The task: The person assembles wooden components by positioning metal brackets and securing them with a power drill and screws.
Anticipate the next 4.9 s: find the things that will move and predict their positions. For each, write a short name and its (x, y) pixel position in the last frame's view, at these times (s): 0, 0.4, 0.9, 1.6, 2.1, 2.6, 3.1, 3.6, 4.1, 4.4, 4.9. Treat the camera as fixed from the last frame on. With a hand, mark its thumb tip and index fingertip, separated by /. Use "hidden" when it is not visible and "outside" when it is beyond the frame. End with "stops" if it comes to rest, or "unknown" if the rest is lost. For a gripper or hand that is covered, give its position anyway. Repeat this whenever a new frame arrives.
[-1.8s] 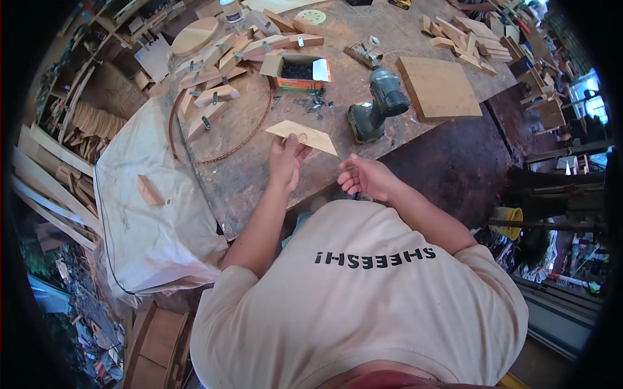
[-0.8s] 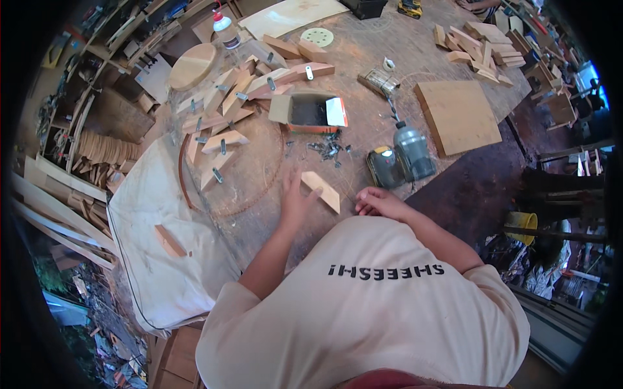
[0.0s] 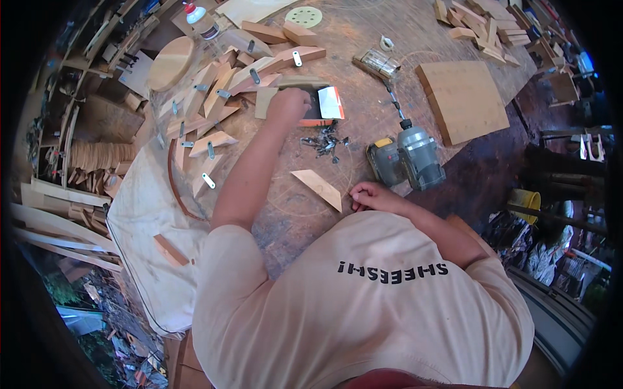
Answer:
small clear box of brackets: (377, 65) (377, 65) (377, 65) (372, 61) (355, 62) (393, 69) (383, 92) (380, 89) (390, 94) stops
small stack of metal brackets: hidden hidden hidden hidden hidden hidden hidden (389, 94) (422, 101) (428, 110) (459, 125)
left hand: (306, 102)/(306, 100) (305, 103)/(303, 103) (294, 92)/(291, 92) (320, 166)/(317, 159) (316, 170)/(314, 165) (317, 171)/(314, 167) (318, 167)/(316, 164) (318, 167)/(315, 164) (317, 167)/(315, 163) (319, 163)/(316, 159) (309, 162)/(311, 152)
right hand: (354, 194)/(350, 194) (354, 192)/(352, 194) (409, 170)/(408, 174) (377, 68)/(378, 58) (361, 70)/(360, 64) (389, 81)/(385, 76) (389, 98)/(387, 93) (389, 95)/(385, 89) (424, 91)/(419, 95) (426, 98)/(425, 103) (463, 123)/(452, 108)

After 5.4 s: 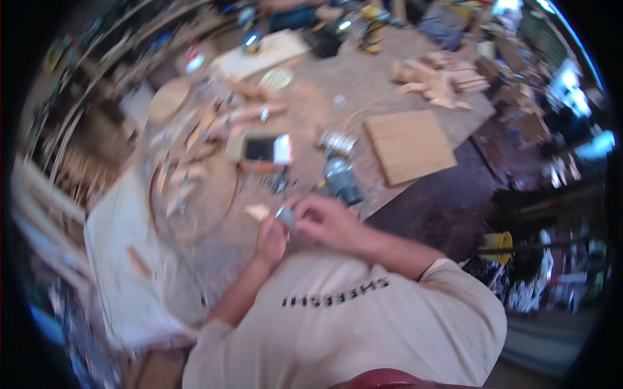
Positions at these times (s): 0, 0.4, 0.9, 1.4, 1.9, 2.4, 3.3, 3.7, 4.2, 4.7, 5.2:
small stack of metal brackets: (285, 216) (279, 223) (276, 213) (265, 210) (273, 213) (277, 213) (289, 212) (293, 216) (299, 220) (269, 196) (286, 216)
left hand: (275, 218)/(293, 199) (274, 207)/(289, 198) (270, 198)/(290, 192) (258, 198)/(277, 191) (267, 199)/(279, 199) (275, 199)/(287, 198) (285, 196)/(297, 196) (288, 204)/(303, 209) (293, 207)/(310, 214) (252, 182)/(278, 183) (285, 204)/(299, 203)
right hand: (298, 223)/(300, 219) (290, 218)/(289, 208) (295, 204)/(291, 198) (272, 215)/(270, 209) (278, 214)/(280, 207) (283, 213)/(280, 204) (293, 216)/(297, 215) (299, 228)/(299, 223) (307, 236)/(307, 232) (301, 233)/(293, 223) (293, 226)/(291, 217)

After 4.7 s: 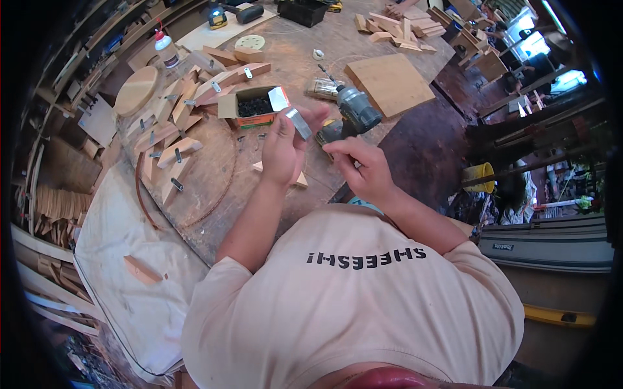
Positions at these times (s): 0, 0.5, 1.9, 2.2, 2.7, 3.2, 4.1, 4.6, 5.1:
small stack of metal brackets: (299, 124) (313, 148) (310, 177) (290, 174) (278, 181) (290, 210) (259, 192) (252, 184) (264, 190)
left hand: (280, 112)/(305, 110) (307, 138)/(318, 137) (298, 159)/(316, 162) (284, 158)/(295, 160) (271, 159)/(282, 159) (287, 187)/(296, 191) (261, 180)/(264, 177) (248, 172)/(261, 159) (258, 176)/(270, 170)
right hand: (336, 156)/(329, 146) (323, 155)/(321, 145) (322, 179)/(320, 176) (304, 174)/(300, 165) (286, 177)/(282, 170) (294, 200)/(294, 196) (285, 148)/(282, 142) (265, 181)/(258, 168) (272, 183)/(272, 171)

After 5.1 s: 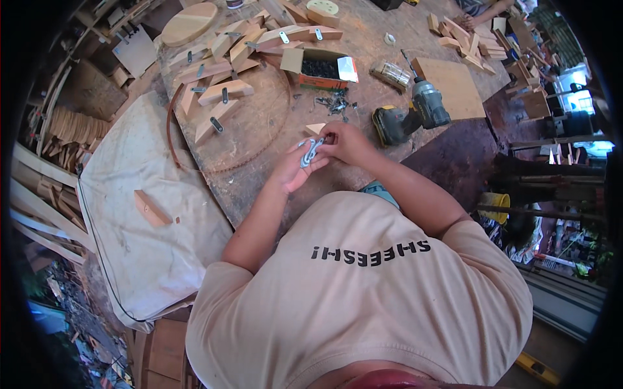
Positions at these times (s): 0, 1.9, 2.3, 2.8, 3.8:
small stack of metal brackets: (310, 155) (283, 143) stops
left hand: (308, 138)/(320, 136) (333, 138)/(338, 145) (331, 133)/(338, 136) (334, 144)/(342, 145) (324, 133)/(335, 131)
right hand: (320, 149)/(322, 137) (343, 130)/(338, 132) (343, 122)/(340, 120) (339, 131)/(345, 128) (343, 148)/(344, 141)

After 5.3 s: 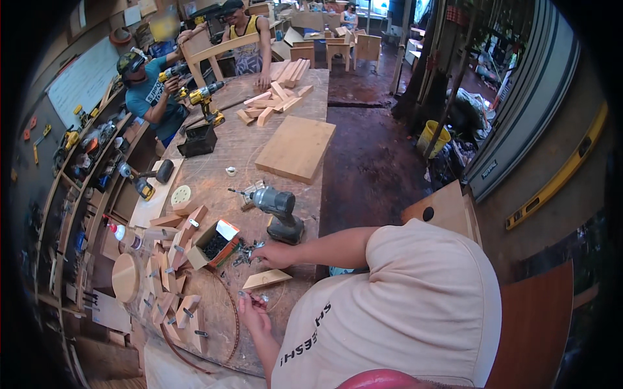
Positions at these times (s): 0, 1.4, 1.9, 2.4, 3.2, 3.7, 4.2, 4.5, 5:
single flat metal bracket: (244, 296) (255, 294) (253, 298) (249, 286) (248, 288) (255, 288) stops
left hand: (244, 292)/(248, 290) (253, 289)/(257, 290) (250, 294)/(255, 296) (249, 283)/(255, 285) (249, 284)/(256, 286) (256, 285)/(262, 285) (257, 285)/(262, 282) (258, 286)/(261, 281) (257, 286)/(254, 278)
right hand: (263, 260)/(255, 258) (225, 183)/(223, 181) (226, 188)/(225, 186) (227, 189)/(227, 187) (227, 190)/(222, 188) (225, 190)/(220, 186) (226, 187)/(223, 185) stops

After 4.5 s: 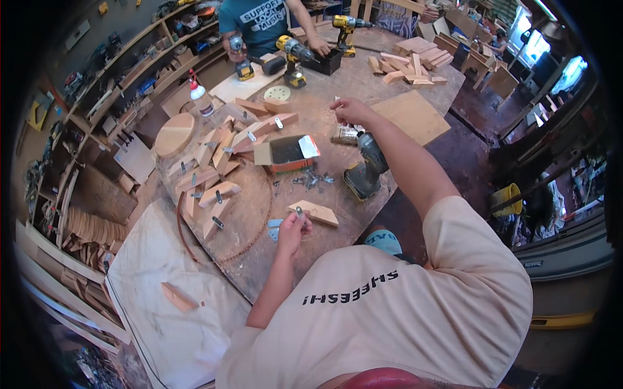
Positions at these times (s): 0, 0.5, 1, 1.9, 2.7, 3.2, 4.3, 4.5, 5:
single flat metal bracket: (299, 212) (299, 209) (312, 216) (314, 215) (313, 217) stops
left hand: (303, 213)/(308, 210) (301, 212)/(303, 203) (310, 218)/(309, 216) (313, 215)/(311, 207) (315, 213)/(313, 202) (312, 206)/(312, 199) (320, 207)/(312, 194) (315, 210)/(308, 197) (310, 217)/(306, 199)
right hand: (336, 111)/(332, 108) (337, 109)/(332, 105) (338, 109)/(331, 104) (337, 109)/(331, 106) (335, 113)/(332, 109) (332, 112)/(328, 108) (319, 207)/(325, 203) (315, 210)/(321, 205) (315, 211)/(320, 205)

